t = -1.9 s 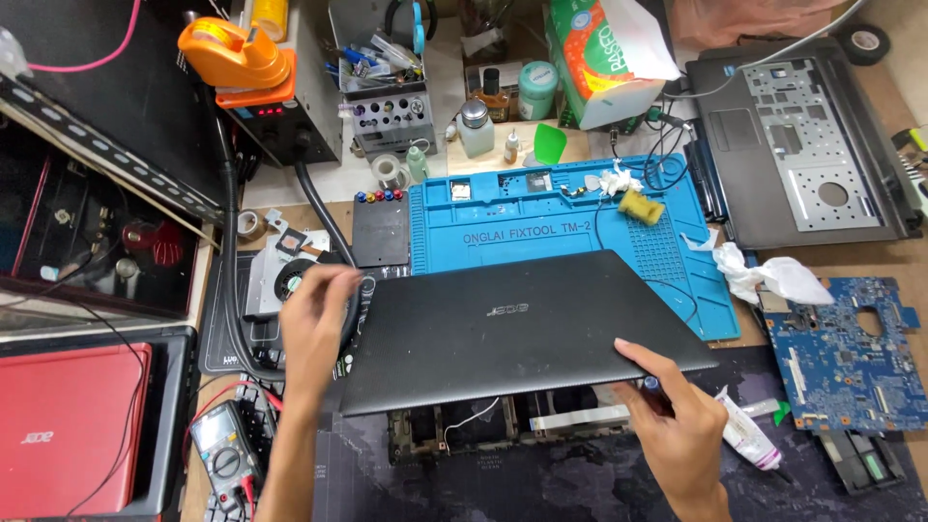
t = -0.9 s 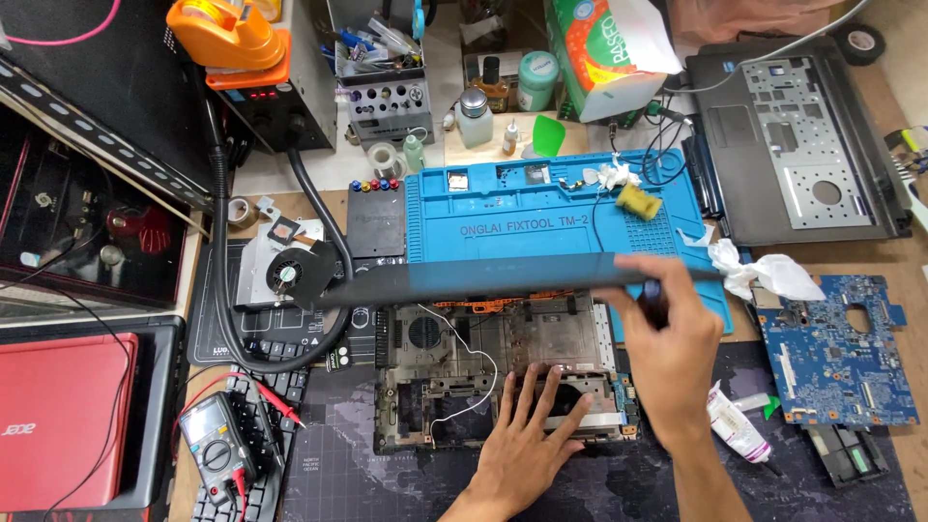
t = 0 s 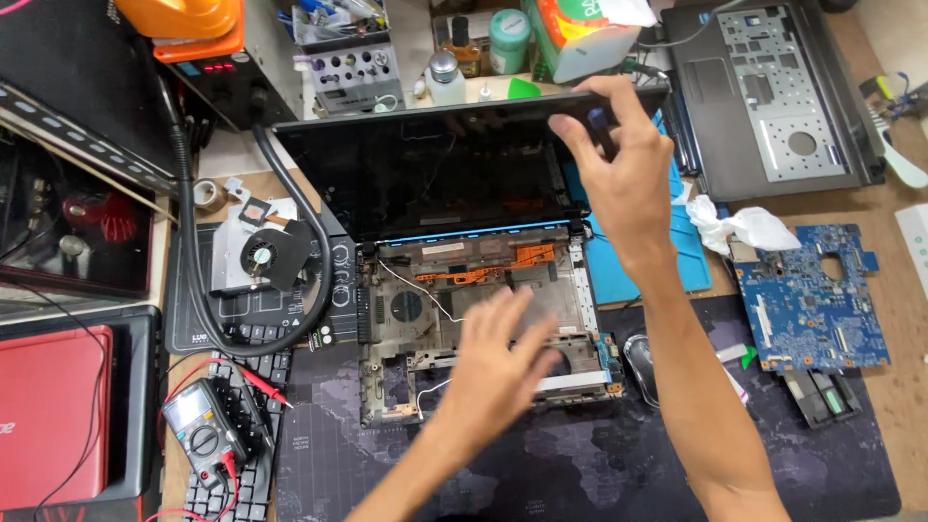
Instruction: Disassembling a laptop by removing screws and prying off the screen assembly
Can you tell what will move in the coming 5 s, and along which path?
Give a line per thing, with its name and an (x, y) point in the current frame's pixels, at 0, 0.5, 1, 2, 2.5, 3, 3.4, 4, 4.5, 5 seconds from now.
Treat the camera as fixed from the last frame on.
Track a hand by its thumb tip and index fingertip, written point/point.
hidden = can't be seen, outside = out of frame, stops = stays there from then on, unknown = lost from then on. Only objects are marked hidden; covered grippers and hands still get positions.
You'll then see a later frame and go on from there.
blue and black precision screwdriver: (600, 130) (620, 136) (651, 188) (633, 196) (639, 197) (639, 197) (636, 198) (624, 194) stops
left hand: (555, 353)/(555, 316) (592, 149)/(577, 76) (589, 153)/(579, 89) (584, 153)/(579, 92) stops
right hand: (554, 119)/(575, 108) (588, 125)/(607, 69) (641, 190)/(663, 159) (647, 189)/(665, 178) (652, 189)/(675, 179) (651, 192)/(677, 181) (648, 192)/(668, 182) (621, 172)/(652, 169) (615, 187)/(654, 172) (632, 181)/(651, 175)

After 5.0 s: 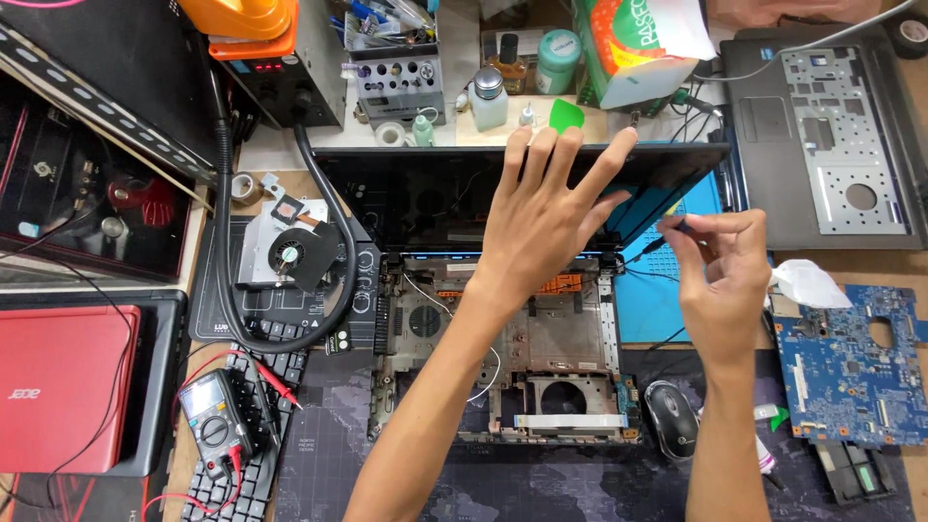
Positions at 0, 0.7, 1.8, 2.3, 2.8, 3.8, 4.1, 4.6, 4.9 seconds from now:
blue and black precision screwdriver: (657, 244) (658, 240) (656, 245) (663, 243) (659, 246) (661, 240) (662, 237) (776, 232) (788, 233)
left hand: (626, 188)/(625, 134) (625, 190)/(625, 136) (623, 192)/(626, 137) (624, 194)/(627, 138) (624, 194)/(628, 137) (626, 204)/(628, 137) (628, 215)/(638, 146) (628, 272)/(600, 220) (611, 243)/(591, 221)
right hand: (673, 230)/(695, 227) (674, 234)/(695, 226) (669, 233)/(695, 225) (653, 237)/(699, 228) (675, 235)/(698, 228) (656, 240)/(694, 221) (666, 236)/(698, 216) (809, 228)/(883, 239) (838, 234)/(903, 240)

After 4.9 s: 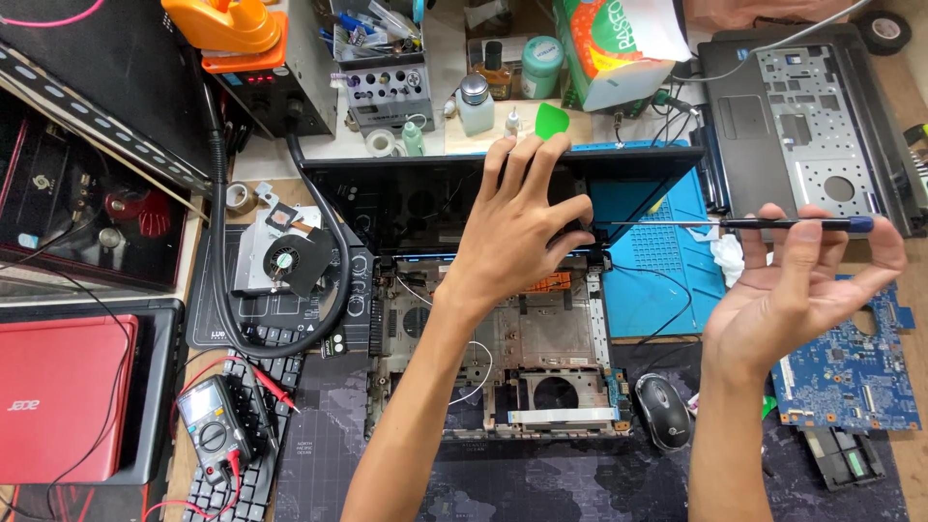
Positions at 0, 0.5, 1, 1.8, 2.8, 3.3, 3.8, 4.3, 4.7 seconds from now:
black Acer laptop screen assembly: (490, 202) (489, 203) (489, 206) (487, 207) (453, 206) (447, 202) (475, 202) (486, 197) (486, 198)
blue and black precision screwdriver: (761, 223) (761, 232) (684, 240) (650, 203) hidden hidden hidden hidden hidden
left hand: (594, 239)/(573, 217) (590, 223)/(569, 218) (590, 226)/(568, 219) (432, 200)/(419, 188) (375, 187)/(365, 189) (323, 168)/(333, 171) (296, 187)/(310, 195) (312, 192)/(321, 198) (309, 196)/(320, 201)
right hand: (807, 223)/(868, 226) (806, 225)/(860, 218) (660, 231)/(670, 201) (621, 179)/(638, 150) (380, 259)/(385, 236) (378, 256)/(378, 235) (356, 241)/(356, 230) (345, 237)/(341, 229) (354, 237)/(350, 225)

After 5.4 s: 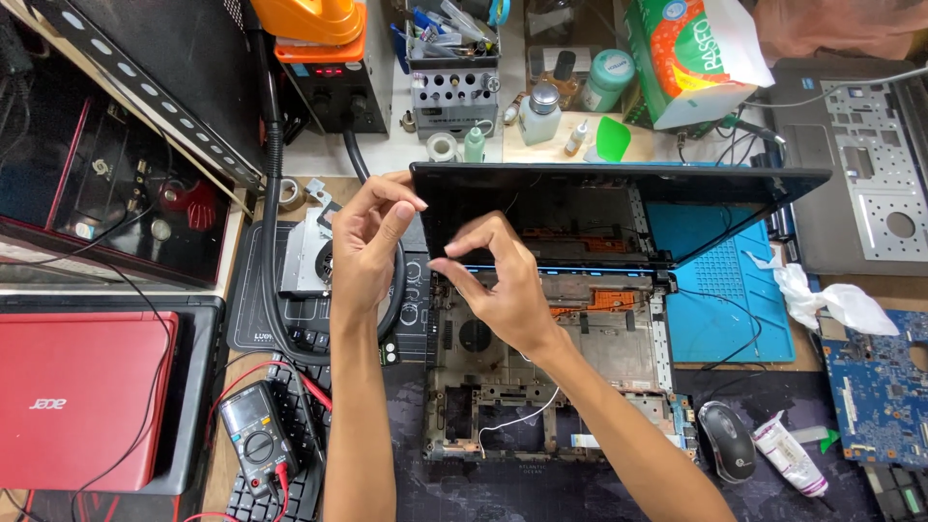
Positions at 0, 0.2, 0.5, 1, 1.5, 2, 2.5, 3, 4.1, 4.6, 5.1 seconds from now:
blue and black precision screwdriver: hidden hidden hidden hidden hidden hidden hidden hidden (599, 226) (618, 208) (618, 214)
left hand: (402, 205)/(408, 210) (405, 204)/(411, 211) (404, 205)/(409, 213) (407, 208)/(413, 213) (407, 208)/(413, 214) (407, 210)/(413, 216) (409, 210)/(416, 216) (408, 211)/(415, 217) (424, 218)/(428, 220) (432, 219)/(438, 212) (434, 217)/(440, 210)
right hand: (442, 264)/(454, 250) (436, 266)/(438, 247) (437, 270)/(444, 251) (440, 268)/(438, 251) (438, 270)/(448, 260) (433, 273)/(444, 255) (436, 269)/(429, 249) (443, 263)/(440, 249) (633, 227)/(705, 224) (674, 213)/(761, 203) (671, 220)/(760, 209)

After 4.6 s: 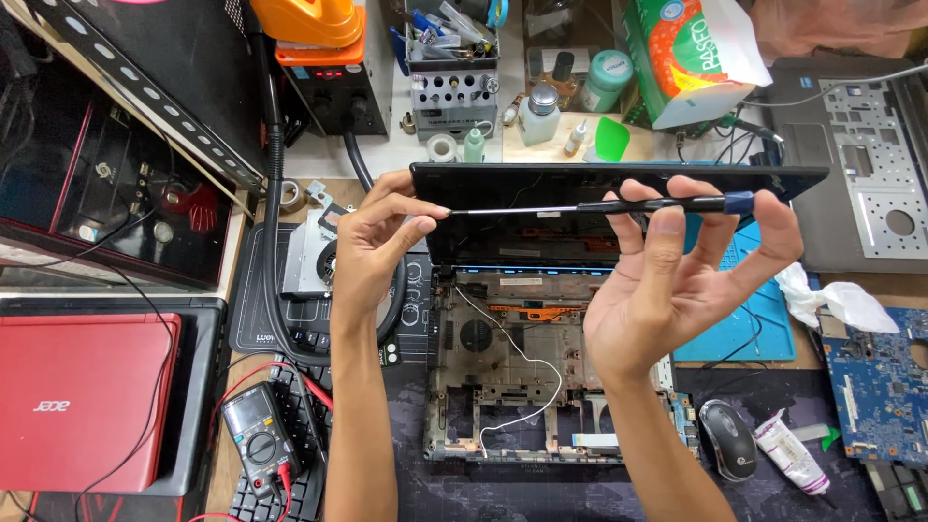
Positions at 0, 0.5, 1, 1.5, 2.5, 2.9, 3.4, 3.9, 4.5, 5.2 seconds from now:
black Acer laptop screen assembly: (583, 216) (583, 216) (585, 216) (591, 216) (603, 217) (619, 224) (562, 343) (554, 350) stops
blue and black precision screwdriver: (616, 207) (617, 213) (622, 224) (797, 270) (797, 256) (879, 270) (727, 332) (703, 335) (696, 339) (696, 340)
left hand: (433, 220)/(438, 213) (434, 218)/(440, 211) (433, 216)/(438, 220) (437, 216)/(442, 223) (445, 220)/(440, 217) (417, 207)/(418, 212) (444, 309)/(445, 306) (464, 330)/(461, 332) (541, 227)/(535, 230) (540, 176)/(551, 169)
right hand: (672, 211)/(758, 201) (669, 218)/(757, 207) (677, 223)/(763, 206) (774, 237)/(821, 220) (753, 228)/(772, 228) (814, 246)/(829, 234) (696, 340)/(695, 324) (676, 344)/(674, 332) (674, 345)/(676, 338) (672, 341)/(675, 340)

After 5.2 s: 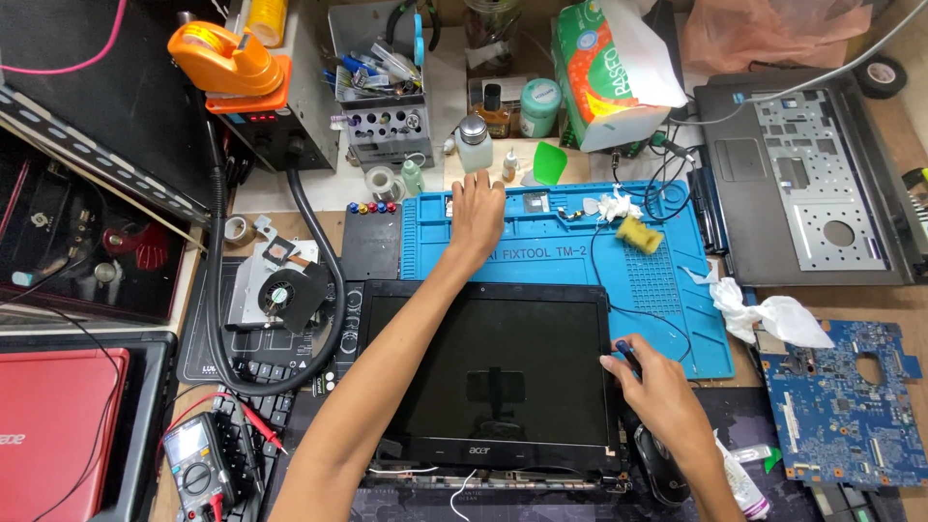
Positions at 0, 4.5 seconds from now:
black Acer laptop screen assembly: (489, 373) (471, 389)
blue and black precision screwdriver: (631, 358) (602, 265)
left hand: (483, 199)/(494, 192) outside
right hand: (606, 359)/(613, 358) (586, 274)/(580, 249)

